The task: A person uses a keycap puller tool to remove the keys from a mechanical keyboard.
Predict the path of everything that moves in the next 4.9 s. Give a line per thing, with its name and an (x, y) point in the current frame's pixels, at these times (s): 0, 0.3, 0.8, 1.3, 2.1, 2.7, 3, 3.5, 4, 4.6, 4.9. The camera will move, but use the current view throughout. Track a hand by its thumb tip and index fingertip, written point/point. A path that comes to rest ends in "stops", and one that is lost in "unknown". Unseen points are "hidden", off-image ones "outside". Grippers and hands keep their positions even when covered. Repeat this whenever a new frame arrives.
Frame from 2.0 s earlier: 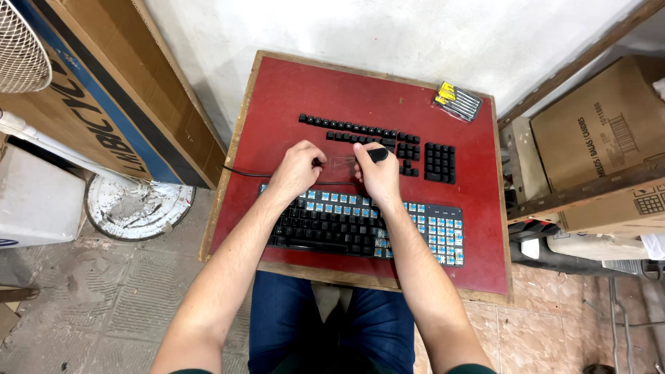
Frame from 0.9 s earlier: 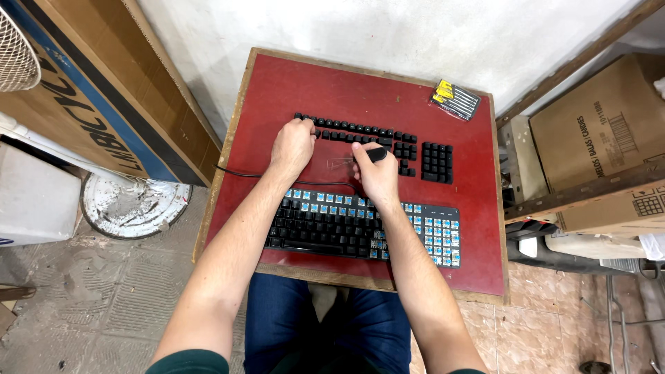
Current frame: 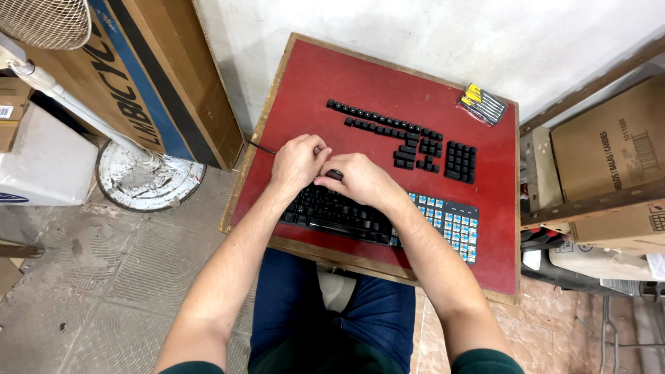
black wire keycap puller: (334, 176) (350, 166) (383, 151) (391, 150) (424, 144) (434, 143) (433, 143) (432, 144) (429, 143) (427, 145) (383, 158)
black keycap: hidden hidden (346, 154) (349, 149) (373, 176) (367, 167) (353, 146) (331, 135) (331, 128) (341, 120) (342, 121)
left hand: (326, 152)/(322, 153) (325, 153)/(321, 152) (343, 163)/(349, 146) (348, 153)/(350, 145) (351, 161)/(360, 144) (370, 178)/(371, 174) (351, 153)/(359, 141) (328, 142)/(338, 125) (334, 133)/(332, 126) (343, 127)/(341, 119) (338, 132)/(336, 124)
right hand: (319, 180)/(321, 179) (329, 167)/(329, 171) (358, 146)/(357, 149) (373, 139)/(368, 147) (412, 128)/(398, 140) (423, 126)/(408, 139) (422, 128)/(408, 140) (419, 129)/(405, 140) (416, 129)/(403, 141) (415, 131)/(401, 142) (368, 152)/(360, 158)

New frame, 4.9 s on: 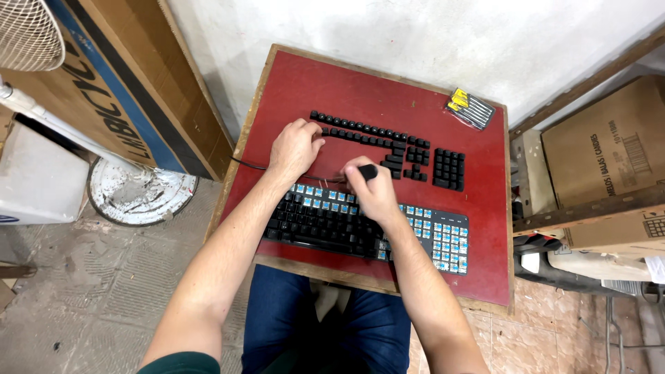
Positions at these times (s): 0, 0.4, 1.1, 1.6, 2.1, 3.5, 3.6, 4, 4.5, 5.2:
black wire keycap puller: (365, 172) (309, 195) (351, 169) (370, 157) (336, 166) (342, 163) (340, 163) (341, 165) (378, 154) (380, 153)
black keycap: hidden hidden (309, 180) (307, 162) hidden hidden hidden (314, 174) (309, 142) (318, 132)
left hand: (322, 145)/(319, 136) (299, 159)/(298, 157) (299, 156)/(301, 153) (305, 171)/(304, 160) (312, 174)/(311, 166) (305, 197)/(299, 198) (302, 201)/(296, 199) (309, 193)/(308, 169) (310, 151)/(313, 138) (318, 137)/(319, 128)
right hand: (349, 167)/(341, 173) (295, 200)/(295, 195) (337, 157)/(327, 170) (360, 147)/(344, 166) (313, 166)/(319, 169) (318, 165)/(319, 169) (317, 165)/(319, 169) (314, 170)/(322, 170) (365, 144)/(348, 154) (369, 144)/(349, 153)

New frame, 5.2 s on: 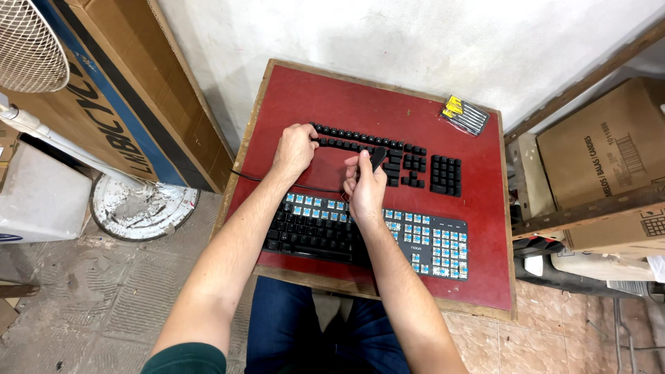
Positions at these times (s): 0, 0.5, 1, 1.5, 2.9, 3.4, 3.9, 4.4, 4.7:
black wire keycap puller: (376, 159) (326, 184) (298, 199) (319, 195) (324, 168) (324, 169) (324, 170) (326, 169) (356, 160)
black keycap: hidden hidden hidden (304, 211) hidden hidden hidden (301, 187) (303, 150)
blue keyboard switch: hidden hidden hidden hidden (291, 191) (290, 205) (290, 207) hidden hidden
left hand: (315, 145)/(316, 137) (296, 167)/(295, 163) (288, 173)/(289, 172) (288, 174)/(288, 172) (293, 196)/(296, 187) (288, 205)/(291, 203) (289, 209)/(289, 207) (311, 195)/(316, 179) (303, 156)/(304, 146)
right hand: (365, 151)/(345, 160) (308, 182)/(305, 187) (285, 201)/(287, 201) (300, 193)/(300, 195) (309, 176)/(314, 174) (311, 177)/(314, 175) (311, 177)/(314, 175) (308, 182)/(317, 178) (343, 160)/(336, 166)

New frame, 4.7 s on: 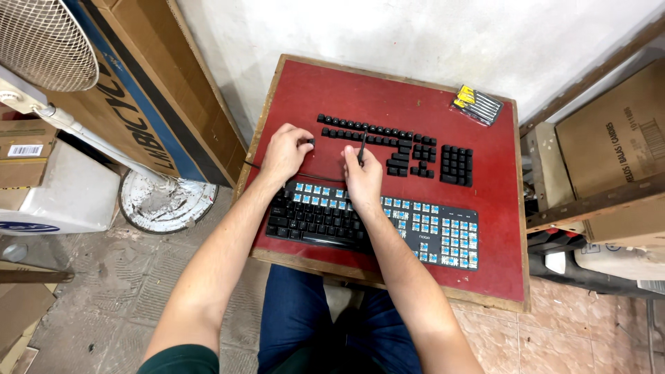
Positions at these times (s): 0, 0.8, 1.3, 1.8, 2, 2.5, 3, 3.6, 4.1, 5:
black wire keycap puller: (362, 150) (366, 149) (332, 159) (295, 173) (287, 180) (286, 186) (309, 184) (333, 162) (350, 154) (371, 148)
black keycap: hidden hidden hidden hidden hidden hidden (291, 192) (291, 183) (321, 169) (329, 167)
left hand: (311, 147)/(312, 137) (317, 137)/(318, 126) (307, 198)/(307, 180) (281, 193)/(284, 189) (284, 197)/(283, 188) (282, 200)/(282, 188) (287, 202)/(287, 187) (301, 188)/(301, 176) (317, 175)/(326, 162) (333, 174)/(336, 160)
right hand: (348, 149)/(341, 155) (353, 151)/(343, 155) (319, 161)/(307, 163) (284, 178)/(284, 181) (278, 184)/(290, 196) (277, 192)/(284, 194) (294, 184)/(295, 185) (318, 164)/(315, 174) (334, 154)/(338, 166) (356, 146)/(346, 157)

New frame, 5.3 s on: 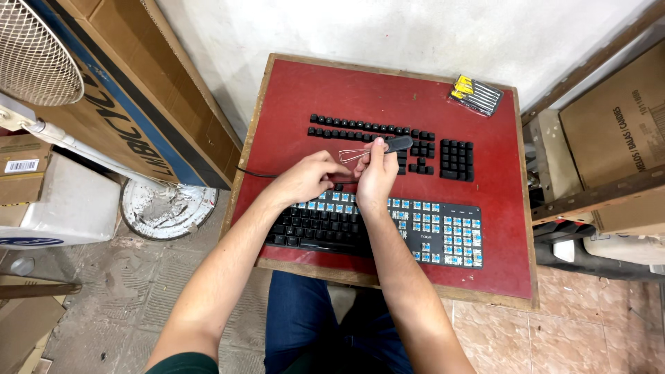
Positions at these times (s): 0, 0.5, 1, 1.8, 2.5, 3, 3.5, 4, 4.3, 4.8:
black wire keycap puller: (393, 145) (390, 145) (389, 143) (322, 165) (274, 187) (309, 162) (288, 158) (288, 160) (304, 145) (298, 154)
black keycap: (339, 187) (312, 157) (297, 131) (306, 129) stops
blue keyboard switch: hidden hidden hidden hidden hidden (275, 193) (264, 189) (253, 186) (247, 184) (276, 199)
left hand: (332, 186)/(347, 172) (310, 160)/(313, 156) (301, 140)/(298, 129) (296, 146)/(297, 137) (274, 216)/(274, 186) (284, 199)/(280, 179) (281, 186)/(279, 177) (279, 187)/(277, 179) (247, 192)/(246, 181) (274, 199)/(277, 198)
right hand: (383, 140)/(366, 147) (379, 140)/(363, 147) (376, 140)/(361, 148) (307, 174)/(305, 176) (268, 194)/(275, 193) (290, 170)/(289, 175) (287, 172)/(290, 168) (287, 181)/(287, 180) (296, 168)/(299, 167) (293, 177)/(297, 175)

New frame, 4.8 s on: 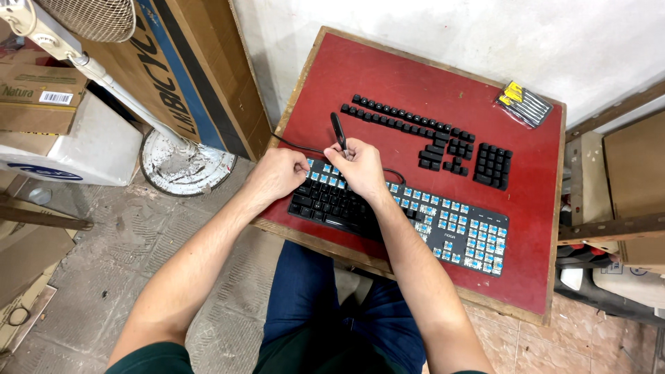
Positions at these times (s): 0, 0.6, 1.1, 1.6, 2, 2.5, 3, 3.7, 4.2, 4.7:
black wire keycap puller: (339, 132) (345, 129) (377, 116) (394, 114) (419, 116) (451, 205) (443, 221) (469, 196) (439, 190) (476, 199)
black keycap: hidden hidden hidden hidden hidden hidden hidden (420, 201) (408, 194) hidden
left hand: (304, 172)/(307, 171) (306, 169)/(308, 167) (329, 116)/(333, 106) (336, 112)/(341, 102) (378, 150)/(379, 128) (418, 204)/(423, 201) (410, 202)/(416, 200) (417, 206)/(422, 192) (413, 199)/(418, 192) (412, 193)/(418, 186)
right hand: (329, 153)/(333, 152) (332, 149)/(338, 150) (370, 126)/(361, 133) (386, 123)/(368, 129) (408, 121)/(384, 118) (436, 198)/(428, 194) (430, 220)/(426, 213) (453, 192)/(444, 191) (415, 192)/(425, 194) (454, 200)/(459, 201)

